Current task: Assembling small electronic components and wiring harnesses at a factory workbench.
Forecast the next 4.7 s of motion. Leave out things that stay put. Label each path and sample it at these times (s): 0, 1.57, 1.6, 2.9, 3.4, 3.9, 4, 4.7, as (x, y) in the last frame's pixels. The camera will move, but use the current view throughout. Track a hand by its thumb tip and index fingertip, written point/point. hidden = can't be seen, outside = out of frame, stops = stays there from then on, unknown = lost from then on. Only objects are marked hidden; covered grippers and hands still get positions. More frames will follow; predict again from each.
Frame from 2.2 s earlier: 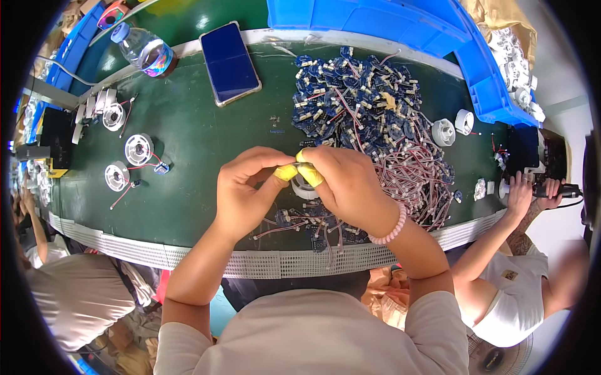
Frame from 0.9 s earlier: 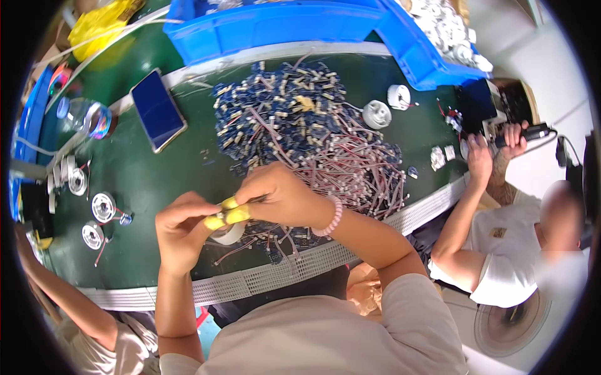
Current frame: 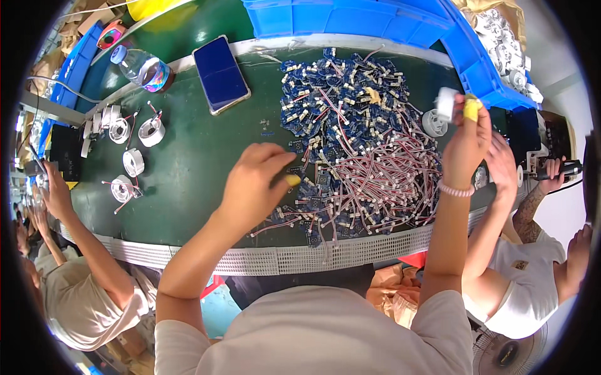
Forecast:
white round plastic housing: (447, 103) hidden hidden (301, 169) (293, 178) (292, 188) (284, 172) (163, 161)
white round plastic housing: hidden (414, 74) (414, 74) (414, 74) (414, 74) (414, 74) (414, 74) (389, 119)
small blue circuit board: hidden (293, 174) (293, 175) (271, 159) (272, 160) (264, 174) (260, 180) hidden
left hand: (286, 177)/(292, 157) (273, 182)/(287, 170) (274, 183)/(288, 171) (273, 167)/(275, 150) (273, 169)/(275, 149) (268, 181)/(270, 170) (260, 187)/(262, 174) (276, 186)/(278, 173)
right hand: (469, 106)/(468, 96) (306, 191)/(300, 177) (307, 191)/(302, 177) (322, 161)/(315, 151) (291, 170)/(293, 163) (287, 179)/(284, 169) (304, 159)/(302, 139) (403, 89)/(396, 87)

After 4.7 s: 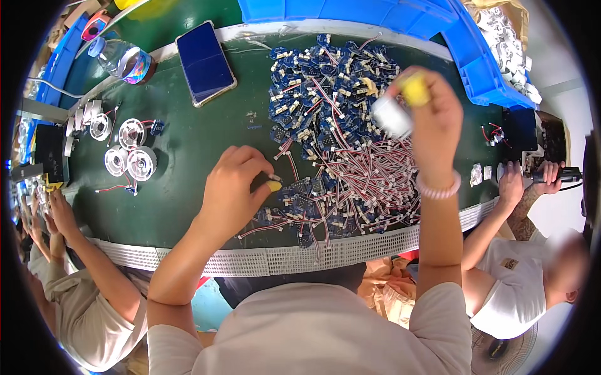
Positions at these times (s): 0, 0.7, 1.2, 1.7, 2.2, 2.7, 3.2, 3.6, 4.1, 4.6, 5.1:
white round plastic housing: (392, 116) (327, 164) (291, 191) (295, 185) (284, 178) (278, 186) (278, 182) (274, 183) (275, 188) (285, 213) (267, 171)
small blue circuit board: (273, 178) (272, 171) (267, 167) (269, 164) (261, 160) (263, 160) (267, 173) (259, 158) (263, 163) (265, 186) (211, 170)
left hand: (265, 183)/(267, 169) (262, 177)/(271, 165) (259, 170)/(265, 162) (271, 174)/(273, 155) (265, 171)/(268, 151) (267, 168)/(263, 153) (266, 179)/(265, 165) (260, 169)/(260, 152) (262, 173)/(263, 158) (263, 189)/(266, 177) (213, 174)/(212, 165)
right hand: (408, 84)/(400, 81) (293, 178)/(288, 167) (308, 179)/(303, 166) (341, 142)/(345, 130) (294, 163)/(287, 155) (289, 164)/(287, 154) (282, 166)/(281, 153) (287, 169)/(279, 159) (283, 175)/(285, 165) (284, 197)/(287, 189) (371, 124)/(388, 98)

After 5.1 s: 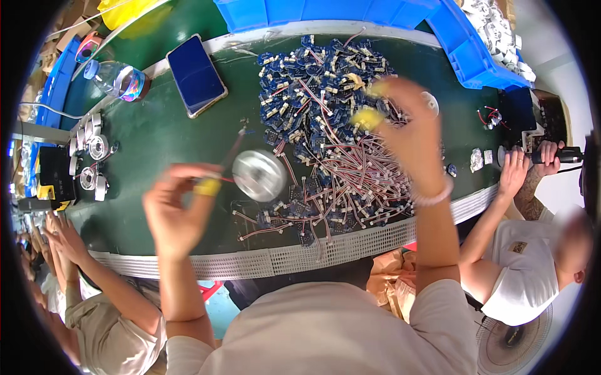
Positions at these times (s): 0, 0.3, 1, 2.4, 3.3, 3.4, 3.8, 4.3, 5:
white round plastic housing: (259, 174) (119, 143) stops
white round plastic housing: (430, 102) (429, 103) (349, 126) hidden (285, 174) (282, 175) (271, 171) (275, 174) (273, 183)
small blue circuit board: hidden hidden (247, 173) (268, 177) (253, 159) (253, 158) (244, 157) (246, 157) (257, 159)
left hand: (209, 182)/(207, 173) (183, 151)/(183, 127) (240, 166)/(249, 159) (262, 183)/(269, 169) (255, 167)/(256, 149) (255, 167)/(256, 149) (247, 165)/(246, 149) (250, 165)/(249, 148) (259, 169)/(259, 152)
right hand: (360, 118)/(374, 90) (426, 103)/(436, 83) (333, 162)/(324, 148) (287, 184)/(282, 173) (319, 124)/(311, 113) (327, 123)/(322, 106) (382, 90)/(393, 69) (347, 179)/(338, 173) (278, 171)/(277, 159)

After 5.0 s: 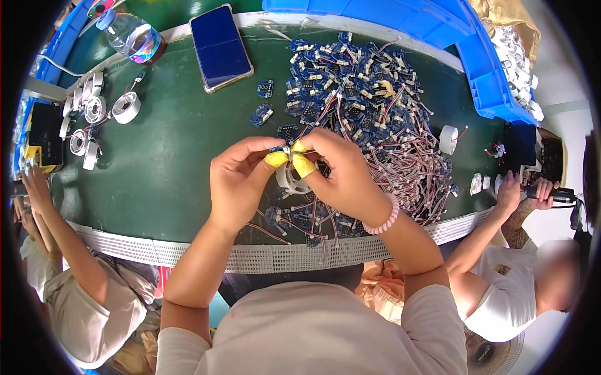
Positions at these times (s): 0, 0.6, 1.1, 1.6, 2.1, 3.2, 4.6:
white round plastic housing: (295, 177) (312, 204) (152, 105) (141, 99) stops
small blue circuit board: (278, 149) (281, 175) hidden hidden hidden hidden hidden
small blue circuit board: hidden hidden hidden (271, 135) (285, 149) (281, 166) (216, 134)
red and white connector wire: hidden hidden hidden (324, 144) (313, 155) (319, 164) (248, 131)
left hand: (278, 159)/(281, 142) (285, 188)/(290, 172) (159, 109)/(158, 81) (274, 144)/(277, 130) (286, 163)/(288, 140) (277, 173)/(288, 156) (282, 171)/(288, 146)
right hand: (299, 165)/(300, 153) (306, 183)/(304, 175) (360, 169)/(363, 159) (341, 159)/(339, 142) (309, 160)/(309, 152) (303, 176)/(302, 162) (302, 166)/(305, 151)

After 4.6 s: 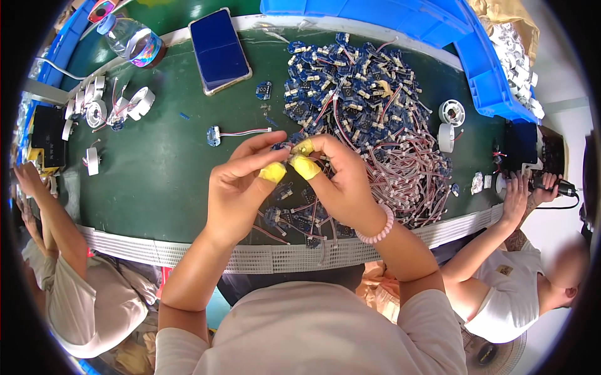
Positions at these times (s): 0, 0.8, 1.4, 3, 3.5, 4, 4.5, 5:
small blue circuit board: (280, 148) (278, 165) (268, 157) (227, 141) stops
small blue circuit board: hidden hidden hidden (275, 162) (277, 171) (285, 195) (246, 117) (246, 117)
red and white connector wire: (305, 156) (306, 166) (296, 160) (258, 143) stops
red and white connector wire: hidden hidden hidden (307, 168) (313, 178) (326, 192) (258, 148) (258, 148)
left hand: (279, 171)/(285, 146) (273, 180)/(275, 158) (263, 169)/(266, 155) (275, 176)/(275, 150) (276, 180)/(277, 163) (281, 204)/(290, 190) (261, 225)/(274, 201) (244, 203)/(247, 186)
right hand: (299, 167)/(302, 151) (295, 179)/(293, 167) (289, 172)/(291, 153) (300, 179)/(301, 165) (296, 184)/(298, 171) (313, 196)/(310, 193) (320, 233)/(312, 224) (345, 182)/(343, 169)

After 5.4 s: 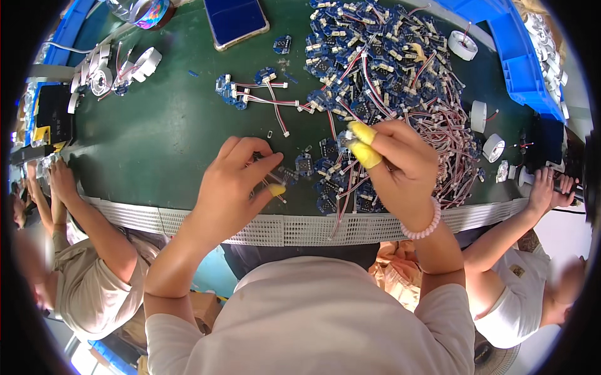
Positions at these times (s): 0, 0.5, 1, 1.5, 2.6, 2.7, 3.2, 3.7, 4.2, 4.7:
small blue circuit board: hidden hidden (296, 156) (305, 163) (252, 56) stops
small blue circuit board: hidden hidden hidden hidden (305, 169) (307, 163) (305, 156) (298, 149) (310, 120) (288, 117)
red and white connector wire: (350, 137) (341, 142) (322, 162) (339, 167) (285, 72) stops
left hand: (271, 183)/(279, 163) (275, 179)/(290, 162) (298, 168)/(304, 141) (302, 173)/(319, 157) (309, 179)/(299, 155) (306, 174)/(299, 153) (305, 170)/(306, 147) (299, 160)/(308, 145) (301, 137)/(312, 117) (282, 128)/(282, 110)
right hand: (355, 147)/(356, 130) (340, 153)/(342, 144) (325, 173)/(325, 158) (328, 175)/(327, 169) (328, 183)/(331, 173) (328, 179)/(331, 169) (331, 171)/(327, 156) (329, 170)/(313, 156) (327, 138)/(327, 120) (307, 139)/(318, 127)

